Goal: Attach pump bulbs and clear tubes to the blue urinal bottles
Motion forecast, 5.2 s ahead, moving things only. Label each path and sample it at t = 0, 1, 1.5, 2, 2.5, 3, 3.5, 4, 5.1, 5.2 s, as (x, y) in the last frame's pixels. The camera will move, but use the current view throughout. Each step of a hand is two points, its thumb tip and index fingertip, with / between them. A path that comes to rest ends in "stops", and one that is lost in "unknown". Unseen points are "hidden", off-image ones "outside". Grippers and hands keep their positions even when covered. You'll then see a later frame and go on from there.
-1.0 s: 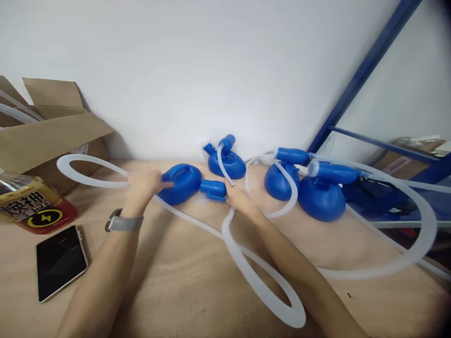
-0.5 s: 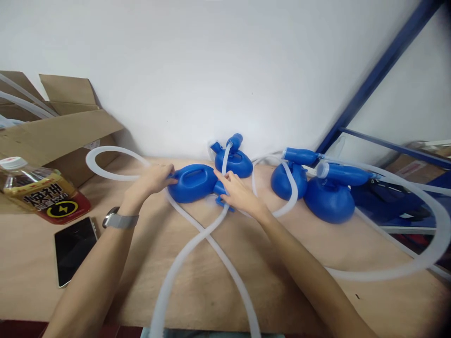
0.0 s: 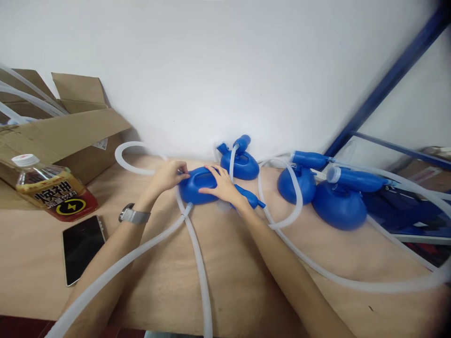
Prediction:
blue pump bulb with handle: (247, 197) (247, 197) (247, 197) (247, 197) (247, 197) (247, 197) (257, 186) (256, 176) (248, 189) (224, 199)
clear tube with end cap: (203, 277) (197, 273) (210, 273) (235, 277) stops
white plastic ring cap: hidden (170, 172) (170, 172) (166, 173) (171, 170) (186, 169) (206, 167) (232, 165) (229, 173) (207, 187)
left hand: (189, 175)/(186, 176) (160, 151)/(155, 150) (140, 140)/(142, 152) (176, 167)/(163, 175) (179, 171)/(159, 175) (174, 155)/(159, 165) (218, 147)/(202, 153) (241, 160)/(233, 157) (228, 161)/(245, 142) (215, 154)/(222, 148)
right hand: (199, 189)/(204, 164) (198, 189)/(204, 165) (197, 188)/(203, 165) (198, 187)/(204, 164) (199, 188)/(204, 164) (218, 169)/(214, 158) (249, 184)/(254, 167) (244, 189)/(240, 157) (235, 184)/(226, 173) (218, 195)/(216, 179)

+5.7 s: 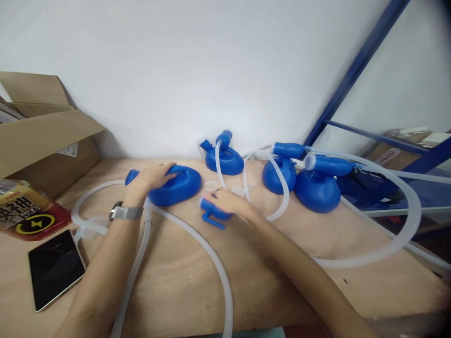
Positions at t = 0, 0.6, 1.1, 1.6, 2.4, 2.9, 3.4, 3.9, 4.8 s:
blue urinal bottle: (174, 186) (185, 189) (197, 193) (199, 189) (198, 187) (199, 188) (194, 195) stops
blue pump bulb with handle: (217, 209) (220, 212) (225, 219) (225, 219) (225, 219) (225, 219) (225, 219) (225, 219) (214, 193)
white plastic ring cap: (202, 202) (206, 199) (217, 201) (217, 201) (217, 201) (217, 201) (217, 201) (212, 194) (201, 180)
white plastic ring cap: (211, 186) (207, 179) (204, 172) (164, 170) (168, 174) (167, 173) (160, 170) stops
left hand: (176, 173)/(175, 163) (191, 176)/(190, 164) (214, 177)/(214, 147) (170, 163)/(168, 161) (183, 178)/(179, 161) (181, 178)/(178, 162) (177, 168)/(175, 157) (182, 177)/(199, 168) (196, 181)/(206, 165)
right hand: (204, 199)/(205, 197) (206, 191)/(216, 202) (208, 169)/(209, 164) (208, 179)/(213, 164) (209, 183)/(211, 170) (231, 171)/(225, 169) (246, 179)/(242, 176) (200, 178)/(189, 167) (211, 202)/(204, 172)

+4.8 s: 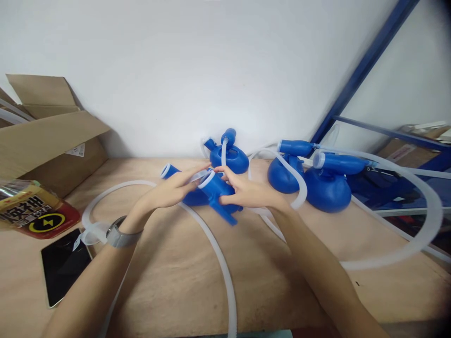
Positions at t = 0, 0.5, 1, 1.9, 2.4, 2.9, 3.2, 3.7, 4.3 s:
blue pump bulb with handle: (220, 192) (220, 192) (223, 192) (206, 190) (204, 189) (207, 192) (216, 209) (228, 208) (232, 209)
white plastic ring cap: (206, 179) (198, 176) (203, 180) (194, 194) (195, 199) (197, 203) (197, 205) (214, 204) (214, 205)
left hand: (202, 181)/(211, 165) (222, 203)/(218, 151) (226, 197)/(223, 153) (210, 196)/(215, 182) (209, 191)/(217, 188) (209, 191)/(211, 191) (192, 193)/(197, 172) unknown
right hand: (218, 201)/(210, 171) (225, 166)/(209, 153) (224, 163)/(206, 162) (216, 177)/(206, 158) (219, 182)/(202, 169) (216, 182)/(201, 175) (211, 194)/(203, 182) (222, 195)/(225, 193) (222, 197)/(229, 193)

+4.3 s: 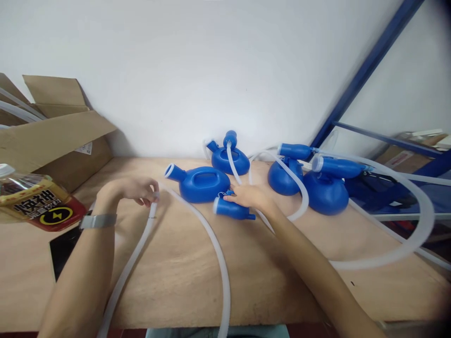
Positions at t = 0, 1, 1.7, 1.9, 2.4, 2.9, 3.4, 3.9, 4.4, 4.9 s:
blue pump bulb with handle: (233, 208) (239, 151) (269, 131) (268, 134) (272, 146) (273, 149) (281, 150) (282, 155) (280, 155) (322, 135)
clear tube with end cap: (224, 272) (251, 277) (249, 258) (248, 257) (247, 259) (248, 259) (251, 255) (252, 257) (247, 260) (244, 262)
white plastic ring cap: (216, 205) (249, 129) (297, 113) (295, 117) (298, 125) (301, 134) (320, 140) (321, 145) (317, 147) (372, 127)
left hand: (159, 203)/(158, 199) (173, 127)/(176, 136) (233, 158)/(232, 148) (231, 157)/(233, 148) (233, 163)/(237, 157) (238, 167)/(241, 158) (241, 167)/(236, 173) (247, 175)/(236, 180) (252, 169)/(238, 180) unknown
right hand: (224, 196)/(230, 193) (250, 148)/(250, 137) (283, 133)/(292, 119) (282, 136)/(291, 123) (291, 131)/(293, 133) (284, 144)/(290, 127) (291, 152)/(308, 126) (291, 162)/(302, 133) (285, 160)/(296, 133) (338, 132)/(358, 108)

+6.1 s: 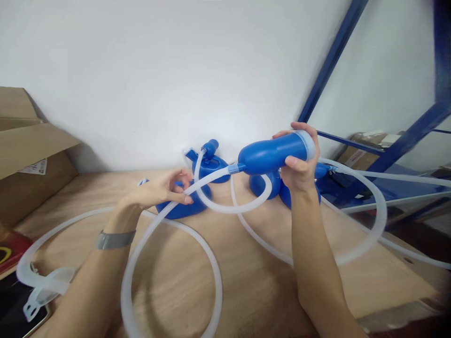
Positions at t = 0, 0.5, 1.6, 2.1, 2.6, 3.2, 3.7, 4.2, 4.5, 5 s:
blue pump bulb with handle: (273, 154) (266, 155) (253, 153) (243, 155) (237, 158) (239, 161) (238, 161) (232, 165) (231, 165) (186, 151)
clear tube with end cap: (218, 286) (212, 284) (210, 284) (211, 278) (211, 278) (217, 278) (214, 277) (208, 281) (205, 281) (203, 281)
white plastic ring cap: (307, 146) (299, 147) (285, 150) (275, 152) (266, 154) (268, 162) (268, 161) (265, 161) (265, 161) (216, 145)
left hand: (194, 202)/(189, 185) (199, 191)/(201, 182) (212, 182)/(211, 177) (209, 166)/(213, 178) (208, 173)/(204, 190) (213, 179)/(202, 196) (211, 175)/(209, 197) (199, 183)/(201, 178) (199, 183)/(201, 173) (162, 160)/(160, 158)
right hand: (284, 159)/(293, 126) (278, 160)/(284, 128) (262, 158)/(275, 136) (254, 160)/(265, 139) (246, 164)/(255, 142) (248, 179)/(261, 158) (250, 174)/(262, 154) (249, 172)/(255, 151) (248, 172)/(255, 151) (216, 184)/(231, 136)

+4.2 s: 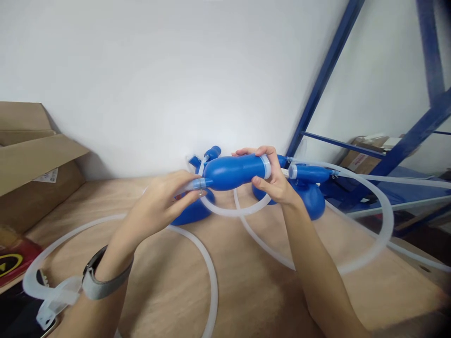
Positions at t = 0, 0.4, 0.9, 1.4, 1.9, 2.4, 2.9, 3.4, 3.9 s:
blue pump bulb with handle: (235, 172) (233, 172) (192, 160) (185, 185) (221, 202) (230, 201) stops
clear tube with end cap: (214, 286) (212, 285) (209, 286) (178, 291) (211, 292) (201, 298) (201, 298) (199, 299) (202, 295)
white plastic ring cap: (266, 167) (266, 167) (218, 153) (210, 181) (239, 200) hidden hidden hidden hidden
left hand: (204, 189)/(205, 184) (203, 189)/(205, 179) (168, 168)/(165, 166) (166, 172)/(152, 190) (212, 204)/(201, 207) (195, 208)/(197, 205) (51, 307)/(74, 278) (115, 213)/(114, 205) (134, 204)/(134, 195)
right hand: (251, 179)/(256, 158) (250, 178)/(256, 158) (219, 190)/(233, 144) (225, 213)/(215, 197) (237, 202)/(232, 177) (191, 225)/(184, 186) (187, 200)/(190, 182) (190, 208)/(194, 184) (195, 212)/(196, 186)

